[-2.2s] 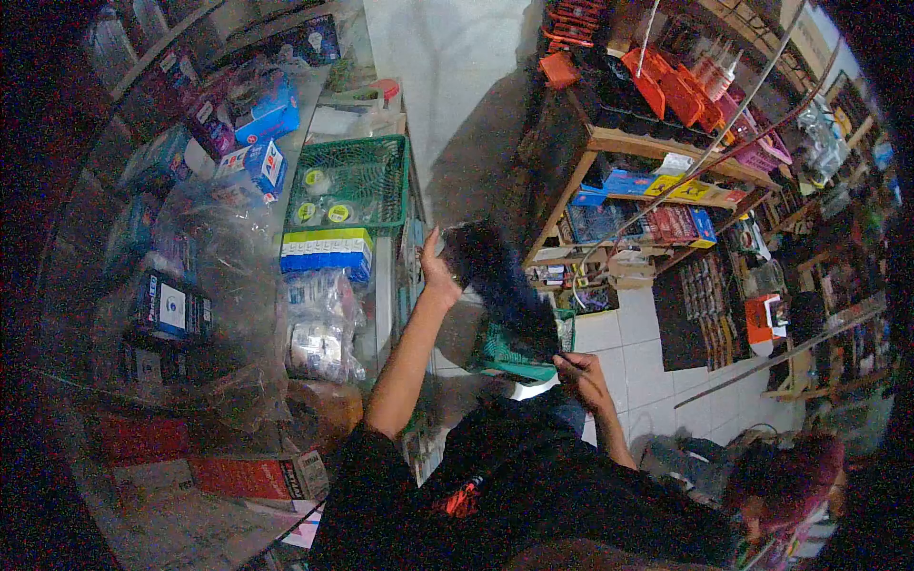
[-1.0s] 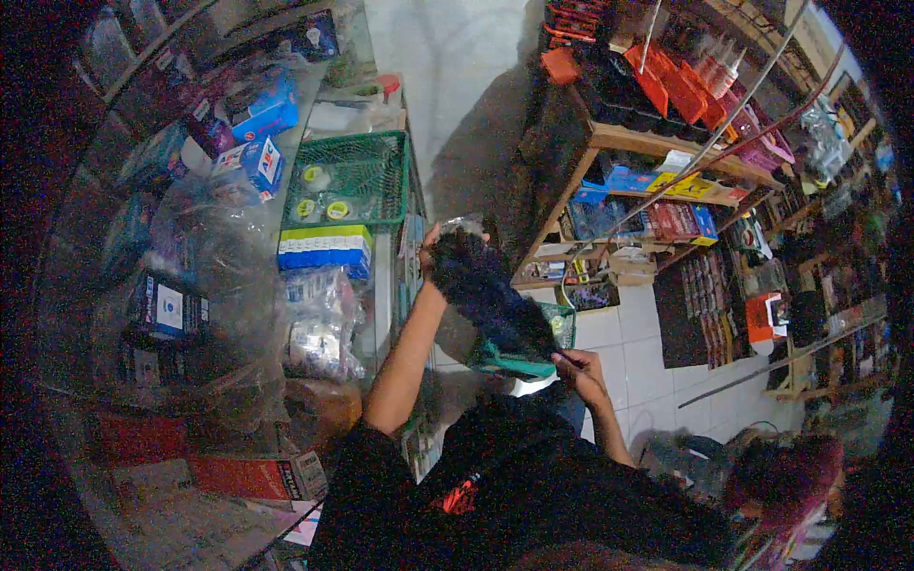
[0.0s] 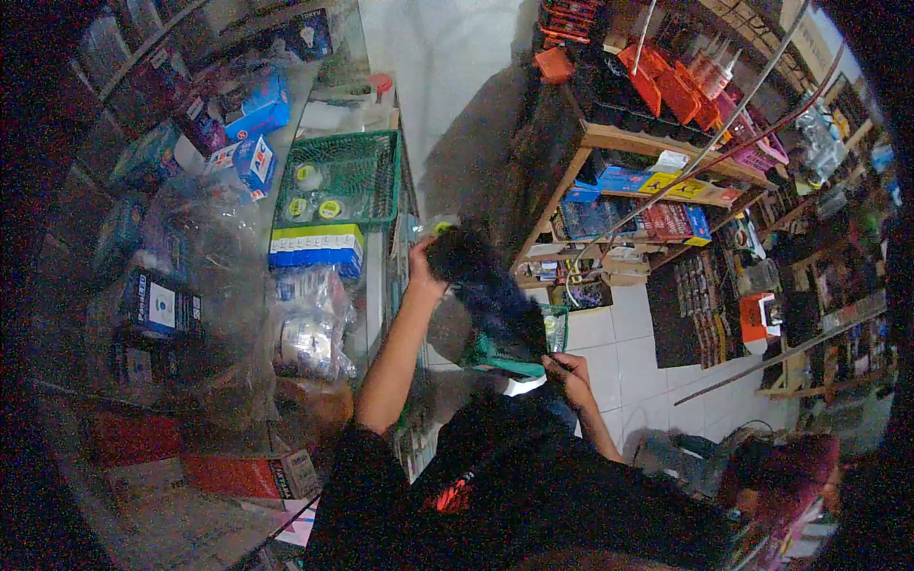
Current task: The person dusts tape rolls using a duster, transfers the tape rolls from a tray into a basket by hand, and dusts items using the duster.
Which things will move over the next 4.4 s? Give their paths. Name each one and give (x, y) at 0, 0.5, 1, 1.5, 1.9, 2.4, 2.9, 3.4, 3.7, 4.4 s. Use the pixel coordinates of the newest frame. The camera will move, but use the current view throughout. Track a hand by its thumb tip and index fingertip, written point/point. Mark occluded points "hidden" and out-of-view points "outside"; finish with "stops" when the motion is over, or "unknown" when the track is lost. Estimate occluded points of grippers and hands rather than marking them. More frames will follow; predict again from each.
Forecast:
dark feather duster with pink handle: (490, 293) (519, 279) (537, 274) (532, 276) (507, 286) (505, 291) (501, 291) (528, 273) (526, 274) (505, 283)
tape roll in clear wrapper: (444, 236) (458, 237) (466, 234) (477, 239) (479, 237) (483, 235) (483, 236) (467, 240) (463, 238) hidden
left hand: (437, 235)/(464, 225) (454, 235)/(465, 230) (460, 239)/(464, 230) (474, 254)/(470, 232) (467, 249)/(466, 230) (472, 251)/(469, 227) (471, 248)/(469, 234) (470, 253)/(469, 237) (472, 247)/(468, 231) (467, 245)/(464, 230)
right hand: (544, 360)/(546, 372) (563, 351)/(568, 368) (567, 346)/(572, 364) (564, 350)/(567, 366) (562, 354)/(566, 372) (559, 354)/(565, 371) stops

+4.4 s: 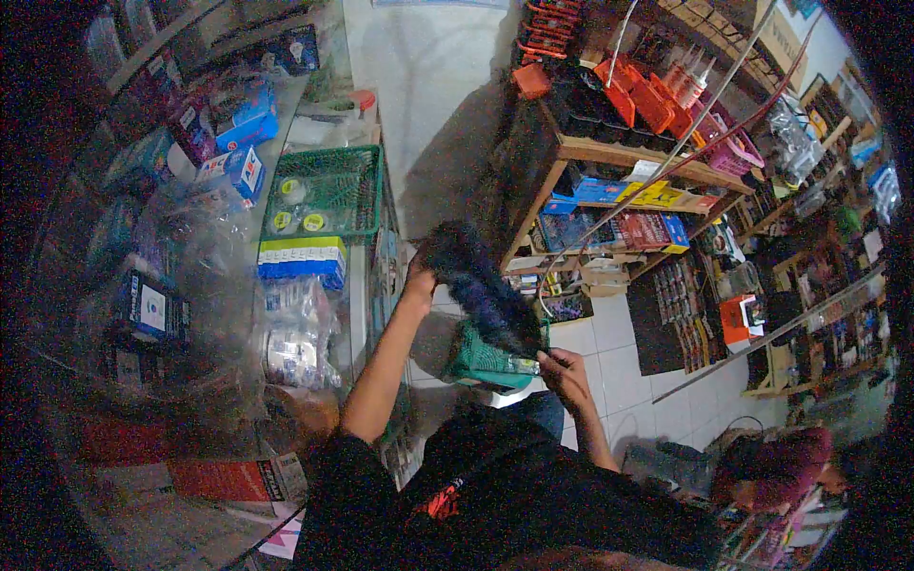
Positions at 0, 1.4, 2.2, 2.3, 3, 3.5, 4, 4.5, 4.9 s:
dark feather duster with pink handle: (486, 293) (503, 275) (484, 285) (475, 289) (482, 284) (489, 284) (492, 288) (470, 294) (491, 281)
tape roll in clear wrapper: hidden (439, 244) (427, 253) (427, 253) (425, 250) (426, 251) (444, 246) (431, 248) (421, 249)
left hand: (447, 256)/(444, 242) (445, 254)/(437, 239) (442, 253)/(435, 239) (438, 252)/(433, 241) (445, 257)/(439, 243) (438, 251)/(438, 243) (441, 245)/(434, 236) (419, 236)/(443, 232) (404, 238)/(425, 231)
right hand: (540, 353)/(547, 371) (541, 345)/(545, 360) (534, 348)/(542, 364) (533, 348)/(540, 363) (532, 348)/(538, 364) (539, 345)/(543, 361) (531, 358)/(538, 374) (521, 360)/(528, 377) (535, 350)/(540, 367)

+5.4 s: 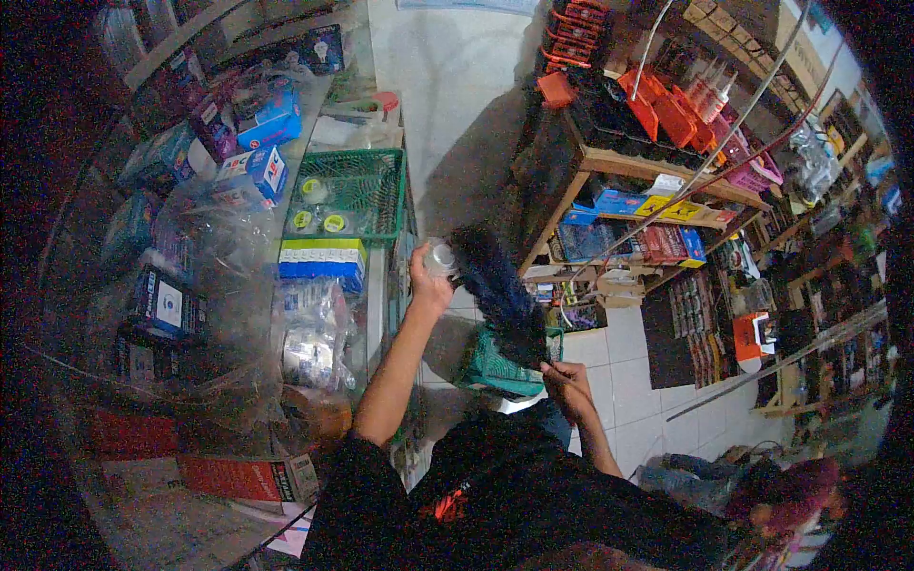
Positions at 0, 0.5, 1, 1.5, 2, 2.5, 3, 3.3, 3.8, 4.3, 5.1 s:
dark feather duster with pink handle: (501, 298) (487, 302) (494, 301) (480, 307) (496, 299) (496, 298) (479, 314) (483, 315) (486, 319) (493, 307) (492, 302)
left hand: (424, 242)/(446, 237) (428, 245)/(448, 237) (430, 244)/(449, 240) (431, 246)/(452, 239) (437, 245)/(457, 239) (435, 247)/(451, 241) (445, 249)/(457, 243) (443, 250)/(462, 246) (439, 256)/(457, 255) (440, 257)/(458, 255) (443, 251)/(459, 246)

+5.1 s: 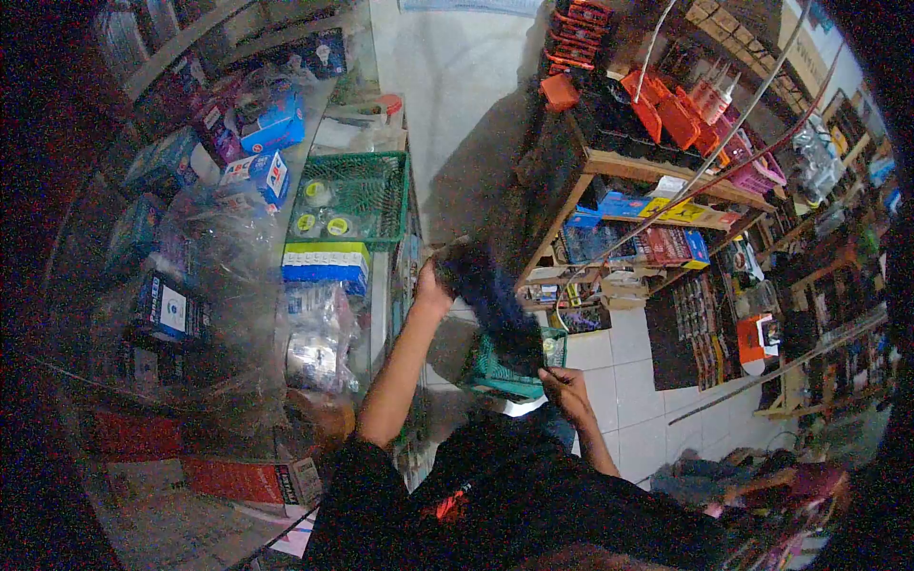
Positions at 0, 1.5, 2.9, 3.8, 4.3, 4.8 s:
dark feather duster with pink handle: (496, 305) (517, 296) (500, 310) (493, 297) (492, 287) (512, 279)
left hand: (446, 254)/(463, 250) (472, 269)/(471, 253) (462, 258)/(466, 250) (453, 271)/(454, 270) (453, 272)/(455, 273) (464, 260)/(454, 251)
right hand: (542, 373)/(548, 388) (563, 362)/(568, 380) (559, 361)/(569, 377) (546, 345)/(558, 360) (549, 341)/(561, 356) (558, 336)/(568, 350)

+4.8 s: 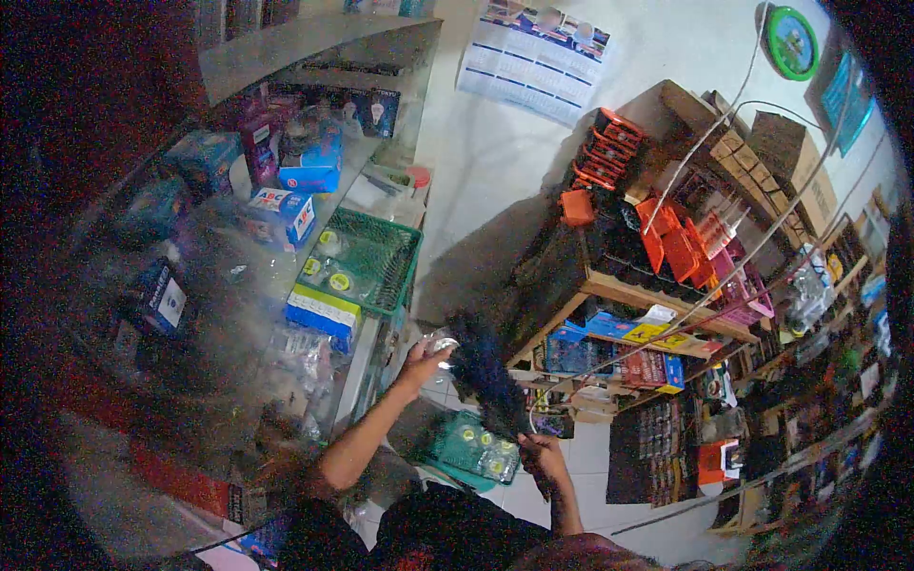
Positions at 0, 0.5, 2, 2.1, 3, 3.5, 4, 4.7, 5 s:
dark feather duster with pink handle: (490, 377) (473, 400) (477, 413) (484, 406) (500, 415) (510, 406) (485, 412) (505, 401) (503, 400)
left hand: (449, 350)/(442, 338) (437, 344)/(425, 334) (437, 342)/(433, 326) (435, 339)/(430, 325) (443, 338)/(446, 338) (435, 336)/(441, 335) (435, 340)/(453, 343) (444, 353)/(441, 338) (444, 353)/(444, 334)
right hand: (521, 438)/(527, 453) (514, 457)/(522, 473) (513, 470)/(518, 486) (513, 468)/(518, 485) (523, 472)/(528, 489) (530, 470)/(528, 484) (515, 467)/(519, 483) (518, 463)/(519, 480) (510, 464)/(511, 482)

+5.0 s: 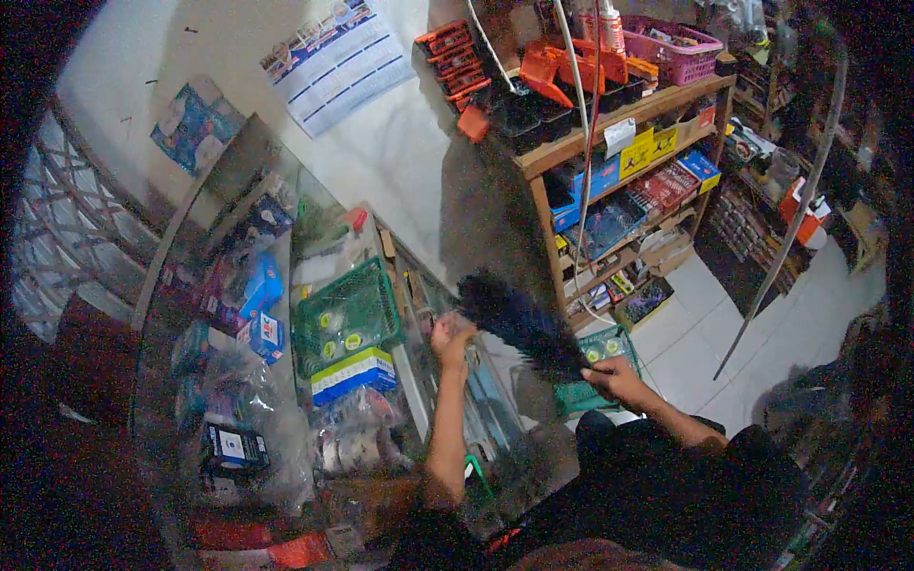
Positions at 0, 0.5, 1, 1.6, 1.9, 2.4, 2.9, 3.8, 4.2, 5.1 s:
dark feather duster with pink handle: (524, 325) (493, 278) (504, 114) stops
tape roll in clear wrapper: (454, 323) (456, 320) (460, 319) (462, 320) (456, 319) (421, 277) (340, 306) (356, 312) stops
tape roll in clear wrapper: hidden (572, 364) (572, 364) (572, 364) (572, 364) (572, 364) (572, 364) (572, 364) (576, 361) (495, 339)
left hand: (465, 326)/(454, 311) (454, 318)/(446, 314) (455, 318)/(447, 314) (448, 318)/(445, 317) (450, 317)/(447, 317) (423, 322)/(433, 310) (455, 325)/(449, 311) (460, 317)/(452, 313) (462, 319)/(457, 317) (466, 329)/(465, 329)
right hand: (585, 373)/(600, 387) (559, 318)/(567, 325) (520, 156)/(522, 131) (528, 148)/(542, 134) (471, 305)/(465, 271) (433, 268)/(431, 251) (336, 303)/(333, 290) (468, 271)/(467, 248) (557, 346)/(556, 345) (351, 319)/(354, 298)

